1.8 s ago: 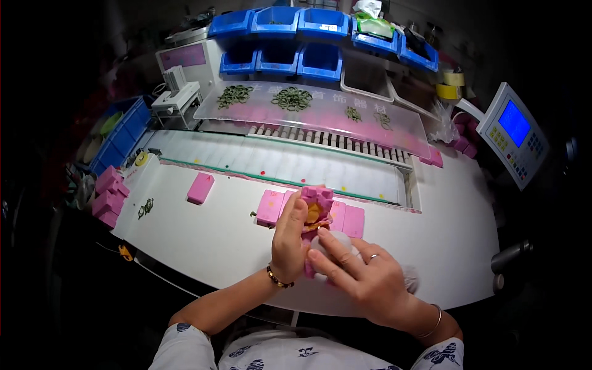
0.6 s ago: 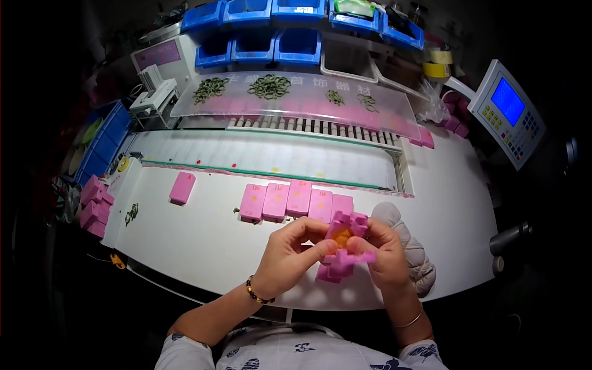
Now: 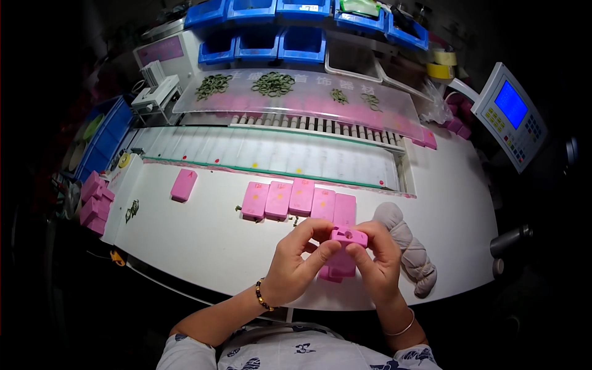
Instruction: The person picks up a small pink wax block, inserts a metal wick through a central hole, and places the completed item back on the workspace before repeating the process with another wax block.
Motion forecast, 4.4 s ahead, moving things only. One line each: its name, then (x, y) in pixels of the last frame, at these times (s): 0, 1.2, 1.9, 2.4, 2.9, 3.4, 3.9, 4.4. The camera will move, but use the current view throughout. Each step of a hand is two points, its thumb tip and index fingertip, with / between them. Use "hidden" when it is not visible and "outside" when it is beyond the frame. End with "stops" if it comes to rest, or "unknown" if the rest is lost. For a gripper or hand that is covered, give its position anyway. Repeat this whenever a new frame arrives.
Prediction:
pink rubber mold with orange core: (348, 240) (318, 256) (331, 243) (302, 256) (293, 243) (326, 231) (323, 218) (324, 221)
green wax ring: hidden hidden hidden (298, 258) (308, 253) (344, 186) (336, 195) (337, 198)
left hand: (334, 242)/(335, 231) (319, 283)/(333, 210) (316, 256)/(305, 214) (297, 221)/(303, 232) (281, 202)/(292, 219) (332, 198)/(336, 187) (329, 199)/(328, 195) (329, 202)/(329, 197)
right hand: (345, 247)/(350, 235) (309, 277)/(318, 237) (345, 233)/(340, 210) (304, 268)/(315, 222) (319, 257)/(321, 250) (352, 196)/(353, 188) (343, 205)/(345, 193) (345, 202)/(347, 195)

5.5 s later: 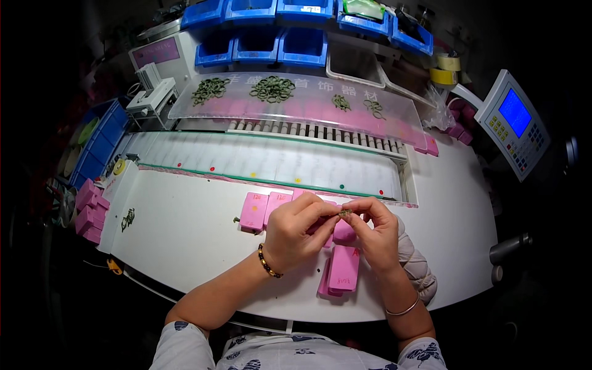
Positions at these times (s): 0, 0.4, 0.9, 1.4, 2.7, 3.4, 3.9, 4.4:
pink rubber mold with orange core: (326, 235) (326, 236) (327, 237) (327, 237) (326, 234) (324, 234) (325, 236) (324, 248)
green wax ring: (343, 214) (344, 213) (342, 211) (344, 213) (343, 208) (342, 205) (343, 203) (348, 198)
right hand: (346, 215)/(345, 210) (347, 215)/(346, 208) (344, 215)/(343, 210) (346, 214)/(347, 208) (346, 216)/(346, 210) (347, 216)/(346, 210) (352, 211)/(347, 212) (356, 208)/(353, 206)

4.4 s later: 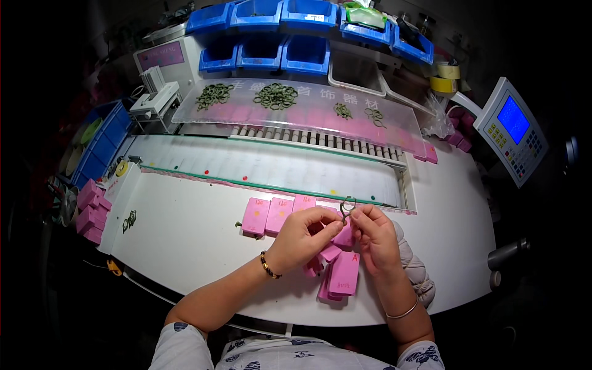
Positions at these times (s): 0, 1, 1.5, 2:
pink rubber mold with orange core: (324, 253) (303, 265) (316, 247) (320, 245)
green wax ring: (348, 204) (346, 222) (342, 216) (336, 210)
left hand: (338, 226)/(340, 224) (329, 247)/(325, 249) (332, 224)/(330, 219) (333, 221)/(327, 216)
right hand: (355, 214)/(353, 213) (344, 231)/(341, 224) (338, 227)/(339, 220) (342, 222)/(342, 214)

